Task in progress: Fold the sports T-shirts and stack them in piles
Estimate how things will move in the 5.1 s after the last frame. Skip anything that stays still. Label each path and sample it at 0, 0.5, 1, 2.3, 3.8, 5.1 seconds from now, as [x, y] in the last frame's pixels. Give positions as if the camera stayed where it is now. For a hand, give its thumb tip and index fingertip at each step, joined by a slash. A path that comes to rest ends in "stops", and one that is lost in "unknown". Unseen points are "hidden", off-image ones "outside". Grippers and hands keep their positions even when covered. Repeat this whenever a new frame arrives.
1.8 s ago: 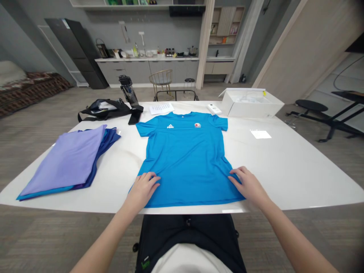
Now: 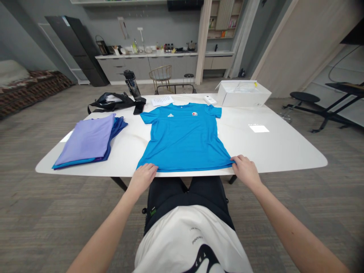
left hand: [156, 171]/[158, 169] [154, 171]/[160, 168] [152, 172]/[157, 171] [162, 147]/[165, 146] [157, 108]/[155, 108] [174, 108]/[173, 107]
right hand: [234, 162]/[231, 161] [238, 168]/[233, 167] [239, 169]/[235, 169] [218, 143]/[219, 146] [211, 105]/[212, 105] [193, 105]/[194, 105]

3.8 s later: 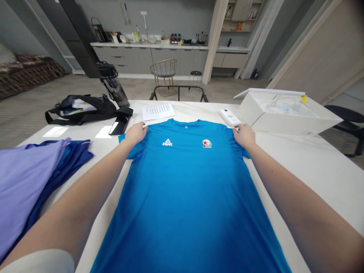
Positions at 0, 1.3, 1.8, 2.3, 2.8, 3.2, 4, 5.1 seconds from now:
bright blue sports T-shirt: [188, 186] [186, 179] [192, 181] [195, 179] [198, 181] [183, 188] [173, 181] [171, 202]
left hand: [147, 127]/[145, 125] [173, 127]/[173, 124] [194, 123]/[194, 121] [206, 121]/[206, 120] [199, 117]/[200, 115] [185, 142]/[180, 145] [168, 127]/[168, 129] [182, 169]/[186, 163]
right hand: [233, 129]/[234, 128] [204, 126]/[205, 124] [246, 133]/[246, 132] [250, 136]/[249, 138] [212, 139]/[214, 143] [193, 138]/[191, 138] [201, 116]/[200, 116] [195, 168]/[195, 167]

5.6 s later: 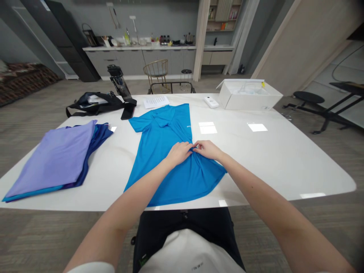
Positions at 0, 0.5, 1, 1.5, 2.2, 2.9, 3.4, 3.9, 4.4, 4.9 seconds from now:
left hand: [191, 152]/[193, 147] [190, 149]/[191, 150] [201, 175]/[204, 170] [183, 182]/[189, 176] [164, 191]/[169, 192] [170, 198]/[174, 195] [173, 189]/[174, 189] [159, 128]/[161, 126] [160, 113]/[157, 113] [156, 108]/[156, 109]
right hand: [194, 150]/[193, 148] [215, 167]/[214, 163] [204, 184]/[209, 178] [215, 186]/[208, 179] [213, 192]/[204, 184] [205, 195]/[205, 195] [201, 188]/[203, 190] [192, 128]/[193, 129] [186, 107]/[189, 103] [189, 104]/[188, 104]

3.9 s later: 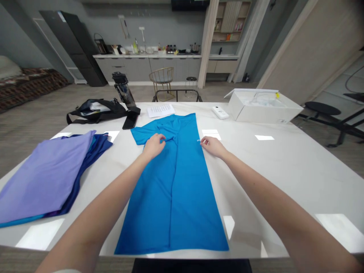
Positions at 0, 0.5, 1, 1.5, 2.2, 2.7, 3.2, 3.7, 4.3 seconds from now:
bright blue sports T-shirt: [172, 171] [172, 171] [174, 162] [174, 163] [173, 165] [174, 158] [177, 165] [176, 162] [180, 159]
left hand: [163, 142]/[166, 139] [165, 123]/[161, 123] [161, 118]/[160, 119] [153, 124]/[152, 123] [134, 131]/[132, 134] [169, 106]/[167, 109] [167, 123]/[168, 121] [170, 117]/[170, 118] [167, 110]/[167, 112]
right hand: [201, 143]/[201, 144] [194, 117]/[196, 113] [196, 114]/[195, 114] [186, 117]/[186, 116] [165, 119]/[165, 119] [180, 112]/[179, 112] [185, 130]/[190, 131] [186, 130]/[190, 130] [195, 119]/[196, 121]

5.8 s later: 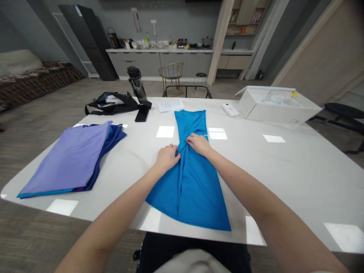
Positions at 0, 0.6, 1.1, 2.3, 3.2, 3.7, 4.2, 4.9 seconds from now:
bright blue sports T-shirt: [193, 161] [191, 167] [190, 176] [197, 177] [197, 177] [197, 177] [198, 175] [198, 160]
left hand: [179, 153]/[177, 151] [156, 174]/[156, 174] [164, 198]/[167, 190] [175, 212]/[179, 206] [176, 236]/[182, 228] [165, 222]/[177, 215] [167, 225]/[178, 223] [177, 181]/[181, 180]
right hand: [188, 142]/[188, 143] [174, 157]/[173, 157] [173, 177]/[170, 174] [207, 207]/[203, 203] [211, 241]/[207, 228] [228, 225]/[219, 220] [234, 231]/[226, 225] [229, 185]/[224, 184]

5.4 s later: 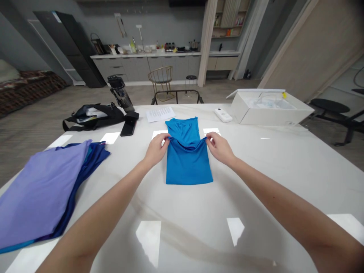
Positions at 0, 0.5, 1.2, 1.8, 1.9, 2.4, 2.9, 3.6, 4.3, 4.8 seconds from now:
bright blue sports T-shirt: [187, 155] [185, 137] [185, 137] [185, 138] [185, 138] [185, 138] [185, 138] [185, 141] [194, 189] [199, 201]
left hand: [168, 139]/[171, 138] [170, 115]/[169, 115] [174, 117]/[175, 113] [180, 123]/[177, 118] [182, 126]/[182, 121] [182, 137]/[180, 131] [183, 153]/[181, 144] [172, 161]/[173, 160] [176, 225]/[176, 222] [179, 211]/[182, 202]
right hand: [207, 139]/[205, 139] [197, 113]/[197, 114] [191, 116]/[192, 114] [186, 121]/[190, 116] [185, 124]/[185, 119] [189, 134]/[188, 129] [188, 149]/[187, 141] [203, 159]/[200, 156] [223, 223]/[217, 219] [221, 195]/[220, 189]

